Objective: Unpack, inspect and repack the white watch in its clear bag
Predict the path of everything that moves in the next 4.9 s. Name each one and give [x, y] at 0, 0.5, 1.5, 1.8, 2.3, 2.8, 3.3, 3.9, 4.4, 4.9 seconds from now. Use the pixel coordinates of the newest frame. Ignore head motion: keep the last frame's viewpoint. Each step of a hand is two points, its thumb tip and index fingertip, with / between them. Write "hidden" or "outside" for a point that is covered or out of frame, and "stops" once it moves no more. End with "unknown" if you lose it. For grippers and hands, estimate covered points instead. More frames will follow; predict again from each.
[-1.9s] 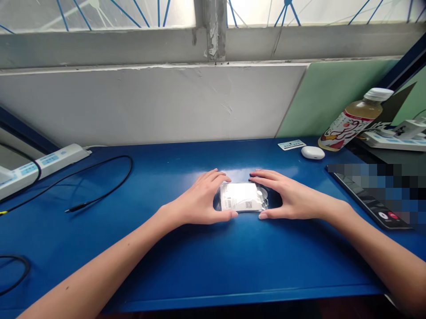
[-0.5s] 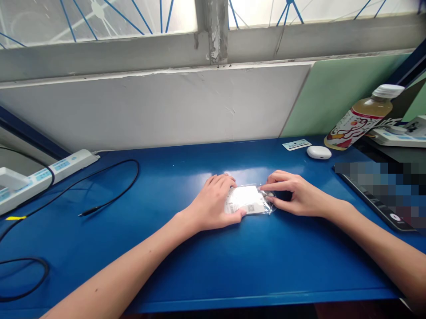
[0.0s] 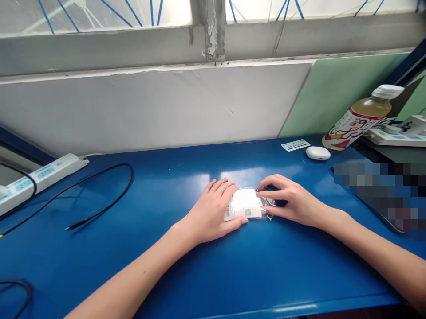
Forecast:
white wristwatch: hidden [265, 196] [265, 194] [283, 174] [275, 167] [249, 158] [239, 173] [241, 173] [240, 173] [240, 170]
clear plastic bag with white card: [246, 204] [251, 204] [251, 202] [252, 204] [259, 209] stops
left hand: [246, 221]/[241, 193] [244, 216]/[241, 192] [243, 215]/[240, 192] [244, 216]/[240, 192] [246, 210]/[244, 177] [241, 189]/[247, 201] [248, 189]/[261, 197] [251, 189]/[264, 203] [253, 189]/[262, 206] [251, 187]/[260, 201]
right hand: [262, 209]/[255, 200] [275, 202]/[267, 195] [267, 203]/[258, 195] [295, 171]/[282, 168] [284, 170]/[274, 162] [235, 161]/[237, 148] [237, 150]/[216, 158] [241, 147]/[217, 157] [234, 159]/[214, 163] [244, 148]/[219, 156]

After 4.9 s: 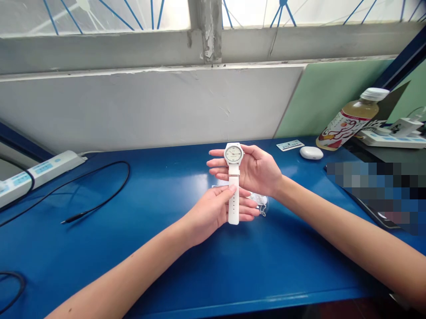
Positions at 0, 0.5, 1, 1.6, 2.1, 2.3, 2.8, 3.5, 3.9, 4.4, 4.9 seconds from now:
white wristwatch: [234, 167] [236, 170] [250, 149] [234, 167] [237, 173] [238, 175] [237, 174] [229, 167] [241, 181] [258, 186] [264, 191]
left hand: [244, 182]/[252, 196] [244, 186]/[258, 198] [240, 180]/[258, 186] [245, 186]/[247, 180] [247, 188]/[257, 195] [250, 192]/[262, 203] [244, 180]/[253, 193] [232, 182]/[235, 176] [231, 192]/[237, 174] [246, 214]/[243, 180] [243, 208]/[243, 189]
right hand: [238, 146]/[213, 153] [230, 156]/[218, 161] [258, 127]/[243, 133] [225, 150]/[222, 158] [231, 156]/[216, 153] [229, 156]/[211, 155] [231, 156]/[215, 151] [255, 152]/[239, 148] [261, 186]/[251, 167] [270, 187]/[262, 180] [279, 200]/[277, 194]

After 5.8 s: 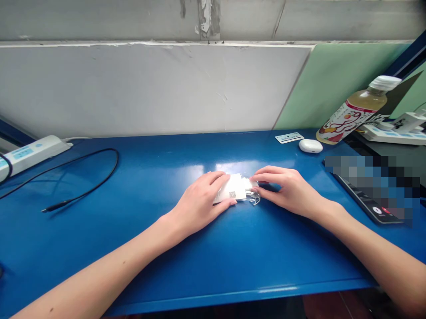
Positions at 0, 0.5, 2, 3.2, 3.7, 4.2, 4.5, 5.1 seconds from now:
clear plastic bag with white card: [236, 189] [236, 189] [235, 189] [236, 190] [235, 190] [238, 191] [240, 192] [245, 191]
left hand: [234, 201]/[232, 178] [234, 201]/[232, 180] [232, 200]/[233, 179] [233, 199]/[232, 177] [233, 199]/[231, 177] [237, 204]/[234, 180] [240, 203]/[243, 180] [231, 186]/[234, 189]
right hand: [256, 188]/[250, 184] [261, 198]/[245, 181] [252, 201]/[241, 188] [251, 201]/[239, 189] [247, 200]/[240, 201] [256, 182]/[241, 173] [259, 186]/[247, 180] [259, 171]/[254, 173]

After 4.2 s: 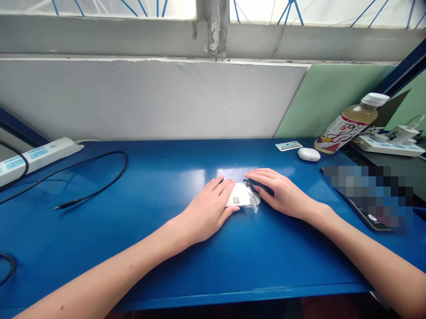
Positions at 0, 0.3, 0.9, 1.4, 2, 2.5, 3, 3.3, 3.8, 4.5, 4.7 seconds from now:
white wristwatch: hidden hidden [251, 188] [248, 194] [245, 194] [243, 195] [243, 193] [243, 193] [243, 193] [243, 191] [240, 186]
clear plastic bag with white card: [240, 195] [242, 196] [247, 194] [246, 201] [244, 200] [242, 200] [242, 199] [242, 199] [242, 199] [243, 196] [237, 191]
left hand: [238, 208]/[237, 185] [242, 206]/[245, 184] [233, 190]/[237, 193] [222, 188]/[228, 191] [216, 193]/[229, 193] [239, 224]/[233, 177] [237, 222]/[232, 178] [239, 226]/[234, 177] [239, 225]/[230, 178] [236, 217]/[225, 175] [224, 196]/[226, 178]
right hand: [257, 187]/[243, 178] [260, 191]/[249, 185] [260, 176]/[255, 178] [255, 179]/[255, 184] [251, 220]/[239, 178] [258, 223]/[246, 174] [260, 226]/[248, 172] [259, 226]/[247, 173] [259, 226]/[246, 173] [256, 203]/[251, 176] [257, 193]/[258, 189]

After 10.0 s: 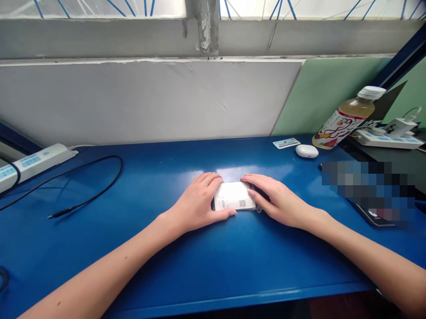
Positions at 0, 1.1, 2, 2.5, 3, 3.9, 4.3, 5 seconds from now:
white wristwatch: hidden hidden hidden [254, 191] [262, 191] [273, 164] [262, 164] [224, 161]
left hand: [234, 213]/[227, 187] [231, 210]/[223, 187] [231, 209]/[229, 185] [229, 211]/[228, 187] [229, 211]/[227, 188] [224, 207]/[225, 182] [228, 189]/[222, 155] [231, 170]/[243, 179]
right hand: [251, 193]/[239, 181] [263, 188]/[251, 189] [252, 199]/[246, 193] [263, 200]/[259, 190] [261, 200]/[256, 194] [288, 160]/[274, 155] [275, 163]/[265, 157] [225, 127]/[213, 146]

